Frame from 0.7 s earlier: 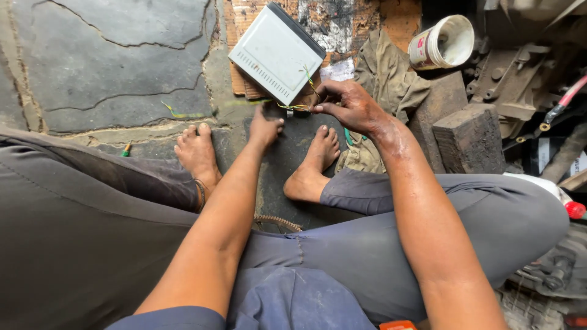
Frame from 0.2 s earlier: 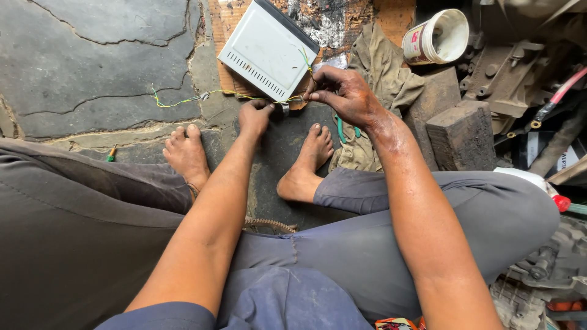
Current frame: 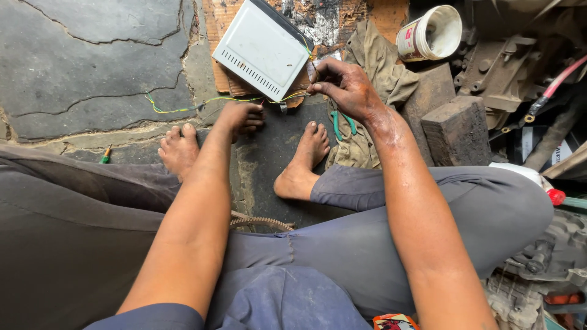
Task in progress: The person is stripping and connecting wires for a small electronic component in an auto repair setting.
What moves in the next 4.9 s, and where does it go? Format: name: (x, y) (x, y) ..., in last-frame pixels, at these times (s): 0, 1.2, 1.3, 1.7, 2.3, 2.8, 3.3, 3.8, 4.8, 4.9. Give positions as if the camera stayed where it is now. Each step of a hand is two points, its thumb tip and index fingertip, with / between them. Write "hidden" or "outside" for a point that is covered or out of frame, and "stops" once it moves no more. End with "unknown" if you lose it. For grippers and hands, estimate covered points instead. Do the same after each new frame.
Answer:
green and yellow twisted wire: (278, 101) (273, 111) (271, 110) (269, 110) (265, 104) (267, 109) (270, 110) stops
left hand: (258, 106)/(259, 108) (260, 92)/(264, 98) (262, 95)/(263, 97) (260, 110)/(259, 103) (262, 117)/(265, 112) (270, 108)/(269, 110) (274, 106)/(274, 110) (277, 109)/(276, 115) (269, 108)/(270, 110) (268, 109)/(269, 109)
right hand: (314, 87)/(313, 81) (321, 129)/(310, 113) (320, 130)/(308, 114) (304, 138)/(292, 117) (278, 114)/(285, 119) (283, 85)/(274, 101) (283, 117)/(288, 110) (291, 119)/(292, 113) (313, 111)/(312, 103) (308, 111)/(311, 103)

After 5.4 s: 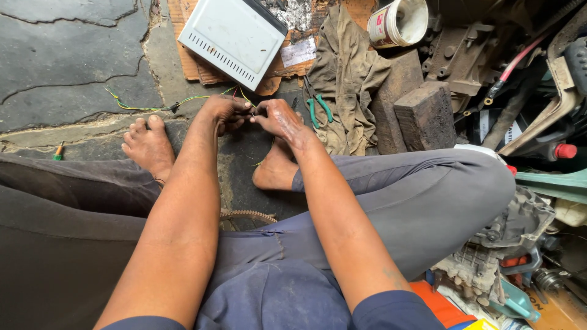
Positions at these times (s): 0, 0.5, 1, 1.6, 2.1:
left hand: (248, 104)/(248, 105) (244, 104)/(244, 106) (248, 107)/(247, 107) (247, 107)/(247, 107) (234, 99)/(244, 107)
right hand: (253, 121)/(258, 113) (260, 130)/(263, 127) (258, 119)/(259, 116) (258, 119)/(257, 120) (263, 118)/(263, 118)

